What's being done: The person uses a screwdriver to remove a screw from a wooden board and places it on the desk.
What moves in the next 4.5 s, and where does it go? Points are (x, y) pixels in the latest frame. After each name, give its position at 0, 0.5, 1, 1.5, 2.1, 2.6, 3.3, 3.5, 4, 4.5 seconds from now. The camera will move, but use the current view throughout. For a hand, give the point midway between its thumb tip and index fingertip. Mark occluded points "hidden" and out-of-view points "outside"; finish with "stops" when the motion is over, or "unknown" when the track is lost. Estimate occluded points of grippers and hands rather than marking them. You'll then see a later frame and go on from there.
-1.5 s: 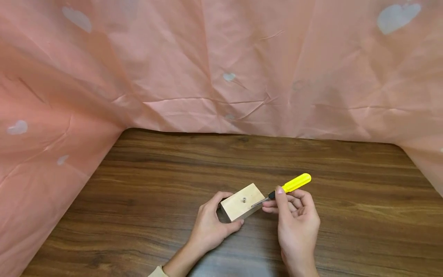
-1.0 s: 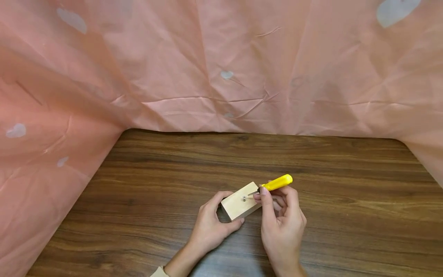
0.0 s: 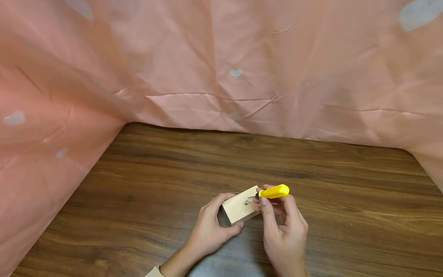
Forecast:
yellow-handled screwdriver: (265, 194) (259, 196) (259, 195) (262, 193) (254, 195) (256, 192) (258, 192) (259, 191) (254, 192) (258, 190)
right hand: (266, 195) (262, 195) (263, 194) (265, 193) (257, 195) (258, 193) (259, 191) (260, 192) (251, 192) (258, 188)

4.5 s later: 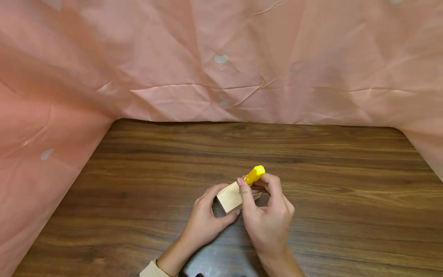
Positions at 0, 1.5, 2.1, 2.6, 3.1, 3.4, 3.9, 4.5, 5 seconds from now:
right hand: (249, 178) (240, 176) (242, 175) (244, 173) (245, 173) (244, 173) (244, 175) (248, 173) (247, 173)

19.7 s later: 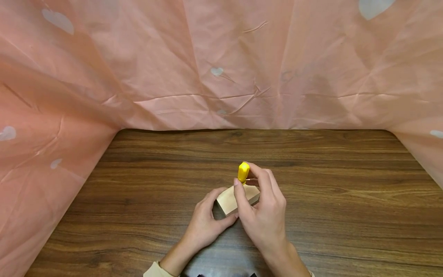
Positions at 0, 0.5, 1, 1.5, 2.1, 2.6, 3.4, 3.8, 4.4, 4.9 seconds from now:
yellow-handled screwdriver: (242, 178) (245, 178) (246, 177) (243, 183) (245, 177) (242, 178) (243, 177) (242, 176) (246, 180) (253, 175)
right hand: (244, 174) (246, 172) (249, 170) (242, 170) (246, 174) (245, 172) (246, 173) (247, 172) (246, 174) (257, 169)

